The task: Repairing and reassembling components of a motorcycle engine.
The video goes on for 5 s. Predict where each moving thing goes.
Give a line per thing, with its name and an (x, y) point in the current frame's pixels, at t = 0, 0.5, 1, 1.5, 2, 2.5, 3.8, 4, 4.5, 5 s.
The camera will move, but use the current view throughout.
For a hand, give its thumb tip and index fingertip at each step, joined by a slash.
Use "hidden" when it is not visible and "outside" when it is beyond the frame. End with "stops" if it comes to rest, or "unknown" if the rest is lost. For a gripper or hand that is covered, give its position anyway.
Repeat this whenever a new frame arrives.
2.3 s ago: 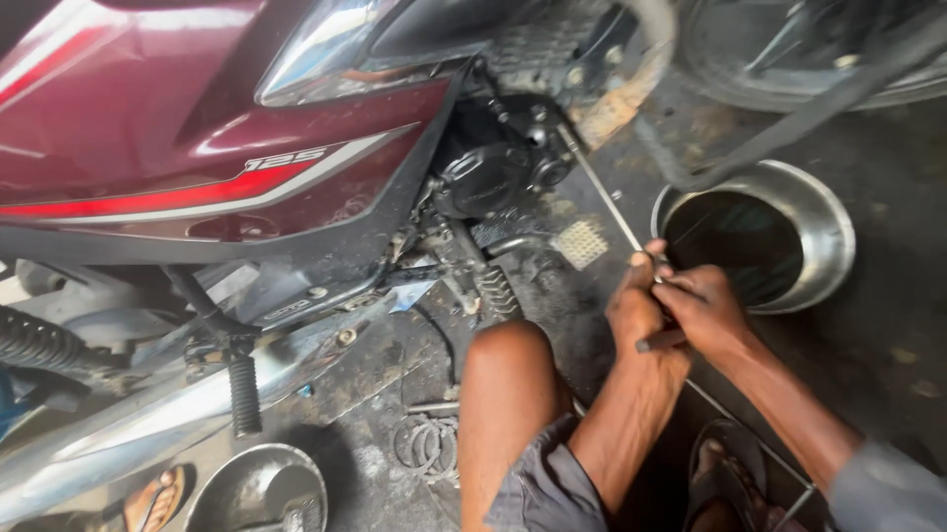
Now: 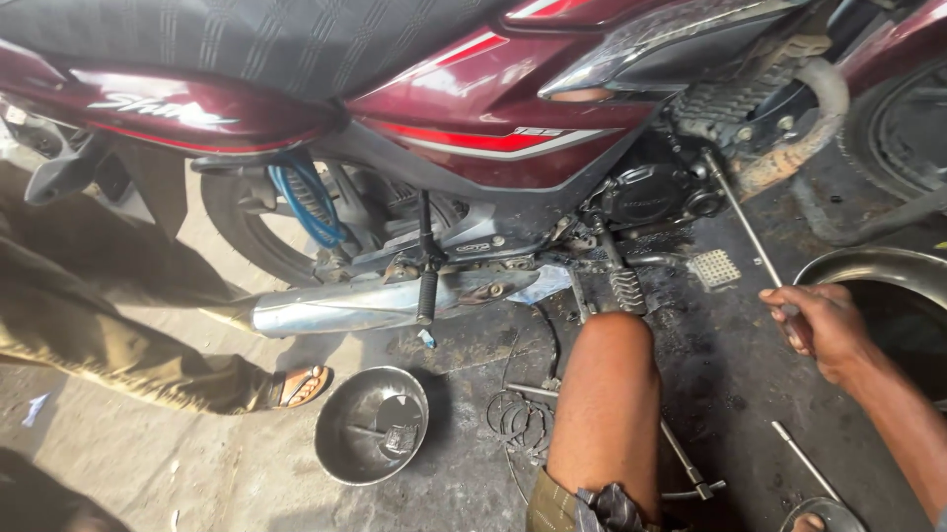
red-handled T socket wrench: (765, 260) (770, 265) (780, 260) (772, 265) (768, 280) (780, 279) (784, 275) (784, 270) (792, 274) (788, 277)
engine oil bottle with red cap and green label: hidden (302, 452) (545, 442) (697, 363) stops
right hand: (770, 295)/(778, 311) (771, 284)/(775, 296) (800, 287)/(788, 293) (790, 288)/(784, 324) (809, 285)/(774, 316) (815, 369)/(811, 362) (826, 386)/(834, 371) (860, 407)/(840, 399) (809, 389)/(847, 369) (889, 377)/(876, 376)

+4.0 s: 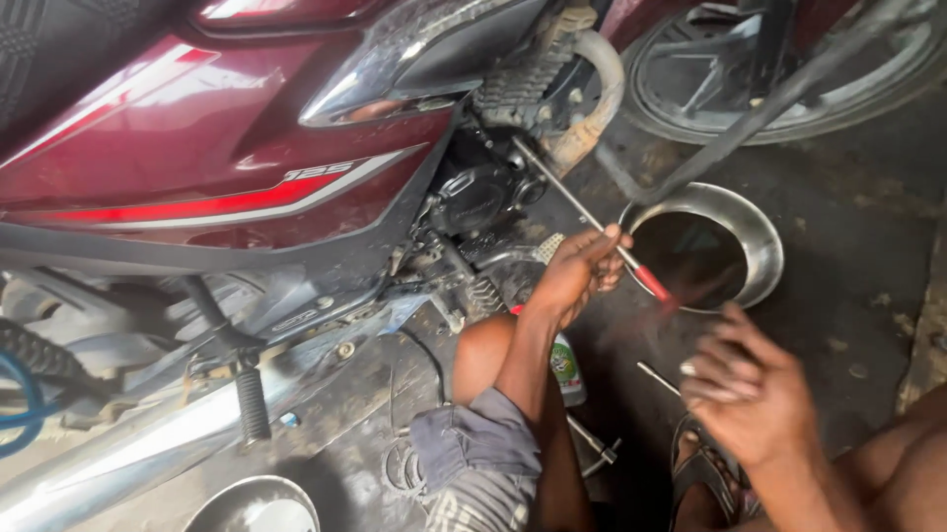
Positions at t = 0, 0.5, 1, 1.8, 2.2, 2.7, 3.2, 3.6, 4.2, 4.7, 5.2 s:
red-handled T socket wrench: (604, 233) (611, 238) (609, 239) (603, 236) (595, 235) (599, 234) (595, 234) (588, 234) (588, 258) (599, 250) (603, 242)
left hand: (610, 235)/(626, 254) (624, 235)/(636, 251) (614, 232)/(630, 251) (616, 232)/(646, 240) (605, 231)/(626, 235) (593, 224)/(622, 221) (589, 221)/(618, 218) (578, 229)/(595, 219) (680, 342)/(670, 292) (696, 303)/(678, 291) (711, 340)/(687, 269)
right hand: (692, 339)/(677, 337) (654, 342)/(676, 315) (706, 312)/(695, 309) (634, 277)/(636, 291) (621, 282)/(628, 302) (626, 286)/(645, 283) (608, 300)/(630, 284) (617, 290)/(630, 281) (612, 310)/(628, 306) (616, 303)/(626, 295) (634, 293)/(642, 292)

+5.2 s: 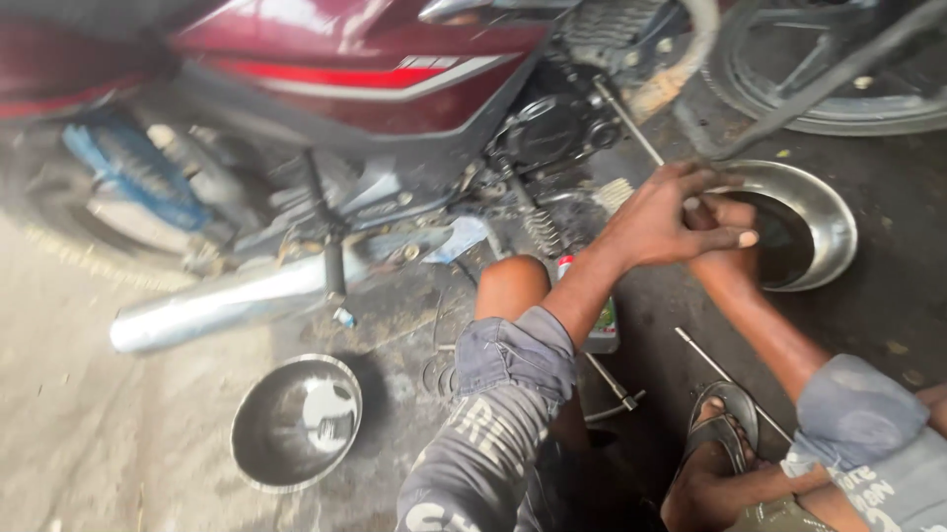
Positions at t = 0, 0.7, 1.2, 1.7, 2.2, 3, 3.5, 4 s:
red-handled T socket wrench: (658, 160) (627, 183) (632, 181) (632, 179) (630, 173) (620, 173) (622, 174) (612, 174)
left hand: (742, 245)/(734, 184) (615, 169)/(640, 175) (622, 169)/(647, 175) (648, 173)/(661, 202) (640, 168)/(653, 192) (634, 168)/(647, 192) stops
right hand: (679, 219)/(687, 222) (636, 215)/(646, 231) (643, 217)/(642, 230) (662, 263)/(684, 258) (719, 251)/(694, 268) (683, 243)/(661, 251) (671, 252)/(685, 240) (621, 273)/(667, 220)

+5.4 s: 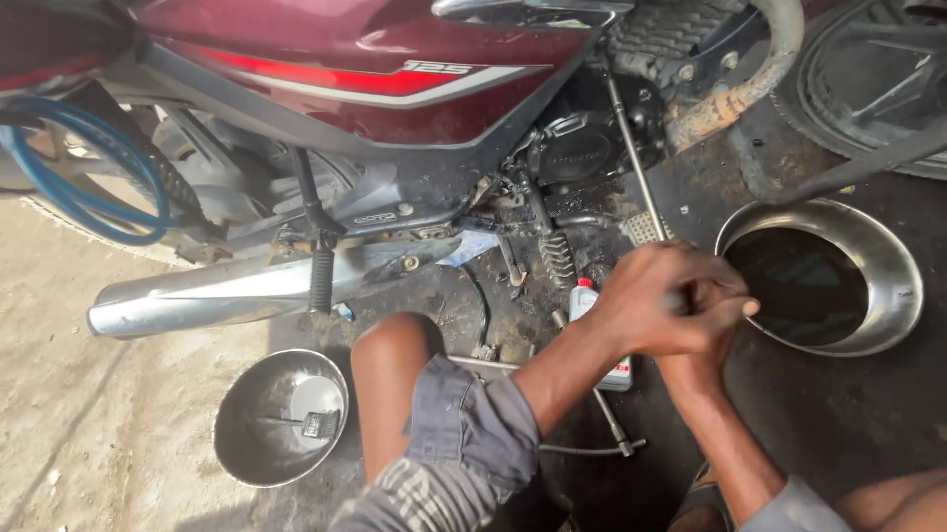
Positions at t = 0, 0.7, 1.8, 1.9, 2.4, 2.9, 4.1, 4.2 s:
red-handled T socket wrench: (657, 223) (666, 208) (625, 191) (631, 194) (645, 211) (656, 196) (609, 260) (612, 264)
left hand: (743, 316)/(731, 296) (775, 307)/(765, 278) (628, 318)/(647, 219) (661, 330)/(671, 222) (741, 292)/(718, 272) (761, 300)/(728, 264) (616, 263)/(640, 275) (622, 265)/(640, 286)
right hand: (730, 290)/(705, 290) (730, 279)/(702, 273) (635, 244)/(639, 245) (632, 246)/(638, 242) (707, 265)/(678, 263) (672, 291)/(659, 288) (633, 298)/(615, 303) (638, 299)/(615, 304)

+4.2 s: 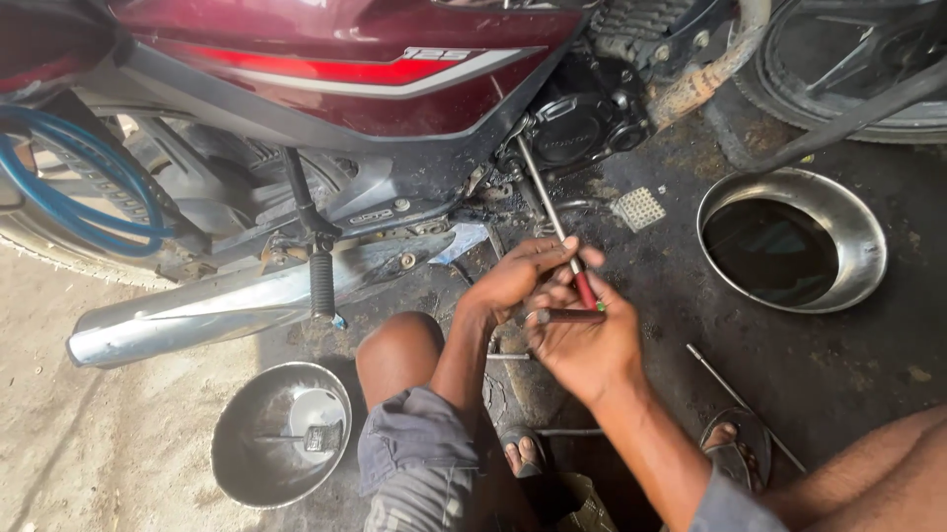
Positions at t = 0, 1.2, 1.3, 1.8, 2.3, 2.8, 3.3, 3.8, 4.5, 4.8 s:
left hand: (572, 239)/(592, 258) (560, 221)/(573, 246) (556, 219)/(567, 245) (567, 236)/(573, 264) (560, 235)/(560, 260) (563, 227)/(561, 252) (550, 217)/(554, 241) stops
right hand: (590, 270)/(569, 277) (571, 331)/(596, 308) (560, 336)/(586, 309) (574, 309)/(568, 293) (571, 299)/(556, 288) (588, 306)/(542, 329) (616, 312)/(579, 329) (551, 331)/(593, 303) (570, 316)/(572, 317) (588, 295)/(569, 324)

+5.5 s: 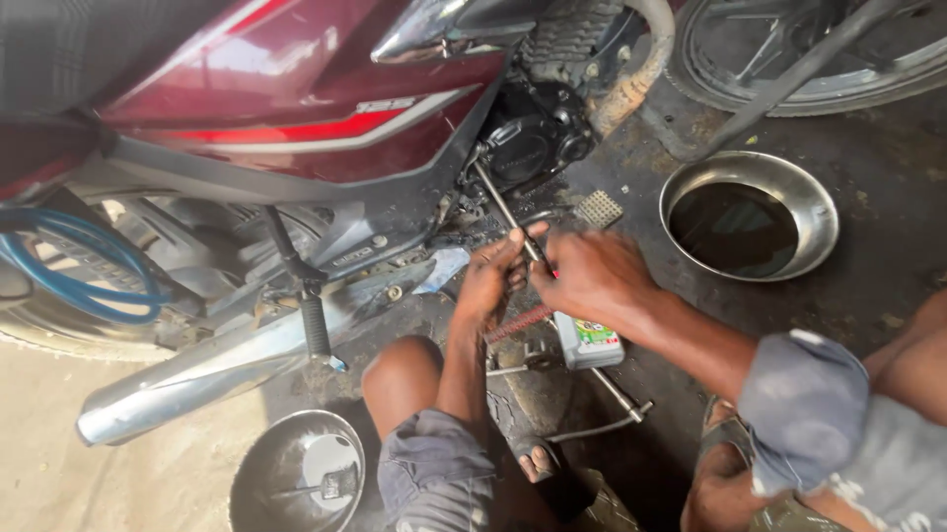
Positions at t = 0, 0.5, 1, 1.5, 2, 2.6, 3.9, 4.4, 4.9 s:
red-handled T socket wrench: (528, 241) (515, 248) (521, 248) (524, 241) (515, 238) (539, 277) stops
left hand: (517, 232)/(543, 230) (515, 238)/(533, 235) (516, 252)/(532, 250) (527, 247)/(538, 250) (520, 242)/(534, 246) (539, 263)/(557, 282) (545, 268)/(552, 292) stops
right hand: (539, 270)/(558, 256) (521, 276)/(540, 297) (525, 273)/(531, 277) (531, 275)/(538, 289) (527, 261)/(525, 271) (558, 347)/(546, 334) (573, 353)/(585, 358) (620, 332)/(600, 368) (563, 369)/(600, 322)

